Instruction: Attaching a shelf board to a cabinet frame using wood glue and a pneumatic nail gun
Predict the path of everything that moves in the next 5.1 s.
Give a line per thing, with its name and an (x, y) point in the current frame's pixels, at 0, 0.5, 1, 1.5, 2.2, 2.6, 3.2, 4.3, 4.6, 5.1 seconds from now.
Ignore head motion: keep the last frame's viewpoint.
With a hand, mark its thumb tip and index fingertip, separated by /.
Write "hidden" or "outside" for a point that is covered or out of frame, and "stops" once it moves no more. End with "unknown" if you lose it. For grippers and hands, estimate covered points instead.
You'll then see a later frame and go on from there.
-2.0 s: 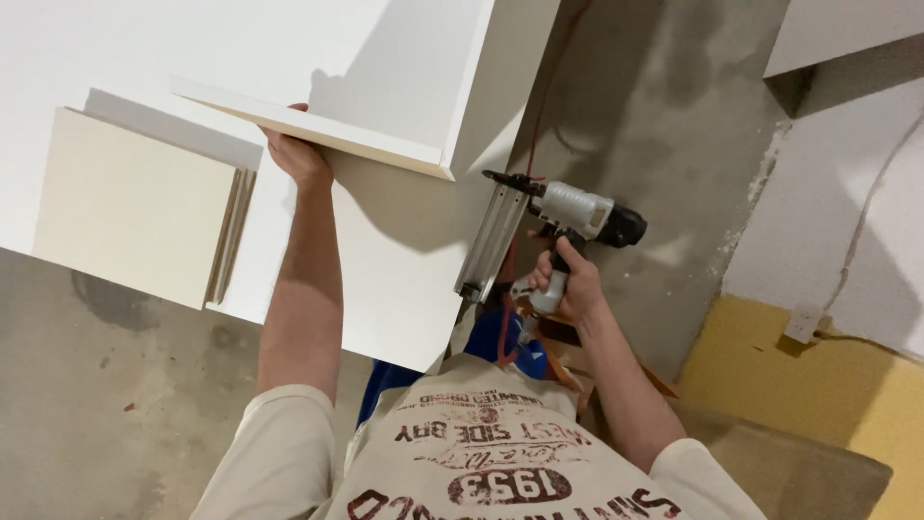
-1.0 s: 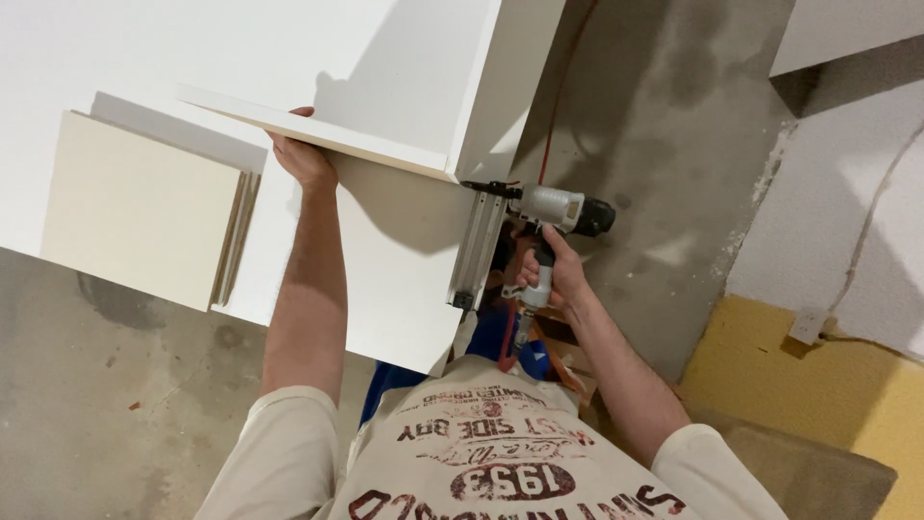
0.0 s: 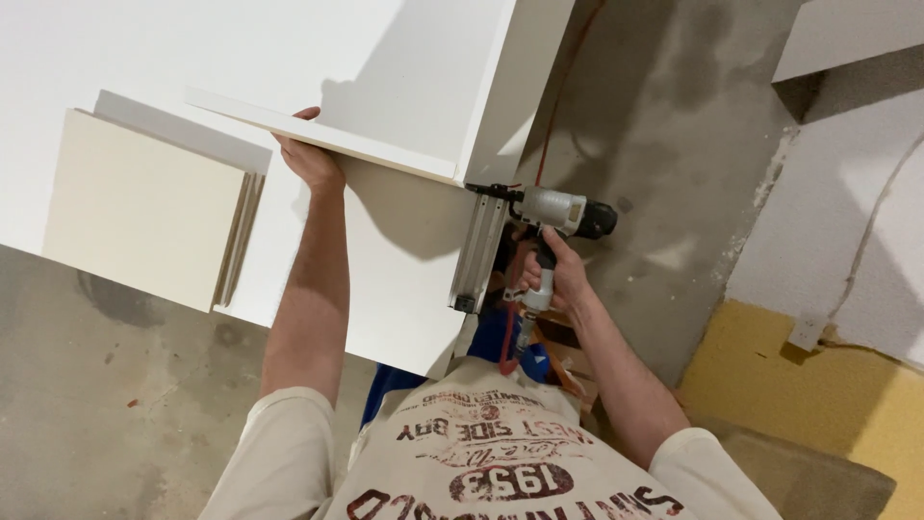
silver and black pneumatic nail gun: (541, 224) (541, 224) (540, 225) (557, 230) (559, 234) (553, 232) (550, 235) (558, 228) (598, 240) (606, 252)
left hand: (272, 125)/(310, 114) (272, 130)/(309, 115) (271, 131)/(311, 115) (279, 128)/(312, 114) (221, 87)/(296, 75) (225, 86)/(299, 75) (223, 89)/(296, 73) (216, 91)/(281, 71) (282, 189)/(298, 175) (401, 270)/(397, 288)
right hand: (547, 228)/(538, 273) (544, 227)/(537, 273) (543, 226)/(537, 273) (564, 233)/(555, 278) (566, 242)/(523, 250) (560, 241)/(521, 251) (557, 231)/(548, 291) (566, 238)/(549, 287) (605, 245)/(577, 294) (583, 267)/(567, 299)

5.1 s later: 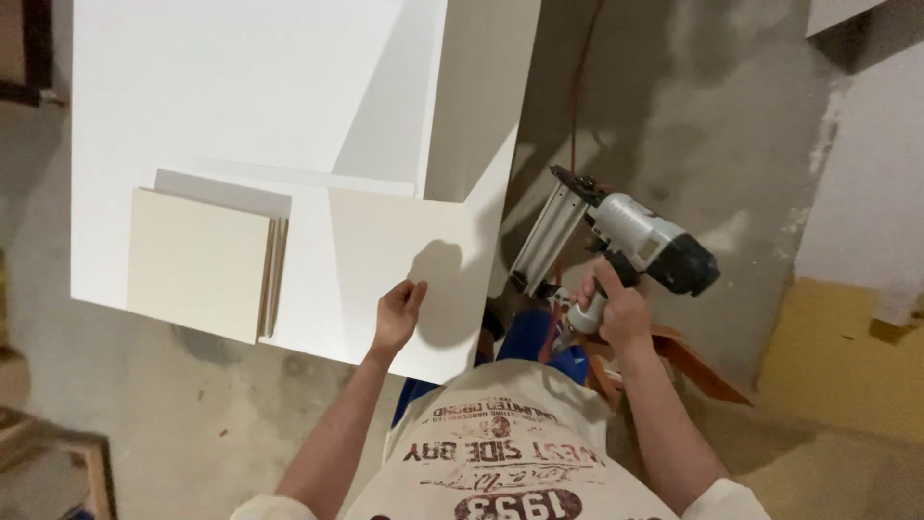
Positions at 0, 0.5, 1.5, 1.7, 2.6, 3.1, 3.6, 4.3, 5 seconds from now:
silver and black pneumatic nail gun: (615, 240) (629, 273) (640, 261) (672, 238) outside outside outside hidden outside
left hand: (423, 283)/(422, 301) (468, 251)/(457, 271) (470, 311)/(467, 305) (440, 326)/(436, 333) (398, 312)/(400, 321) (423, 295)/(431, 293) (559, 127)/(567, 152) outside outside
right hand: (593, 258)/(582, 292) (609, 294)/(598, 324) (615, 278)/(599, 306) (638, 258)/(620, 290) (620, 6)/(633, 25) outside outside unknown

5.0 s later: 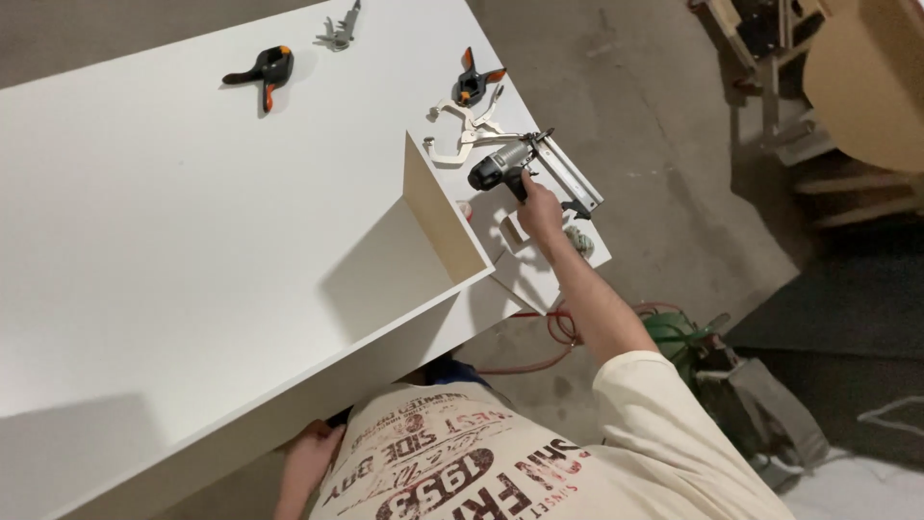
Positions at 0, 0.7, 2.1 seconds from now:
silver and black pneumatic nail gun: (520, 163) (500, 173) (497, 175)
red glue bottle with white cap: (465, 211) (465, 211) (489, 213)
left hand: (343, 427)/(334, 445) (377, 420)/(373, 441) (371, 419)/(372, 419)
right hand: (529, 205)/(524, 171) (514, 201)/(500, 174) (484, 226)/(500, 202)

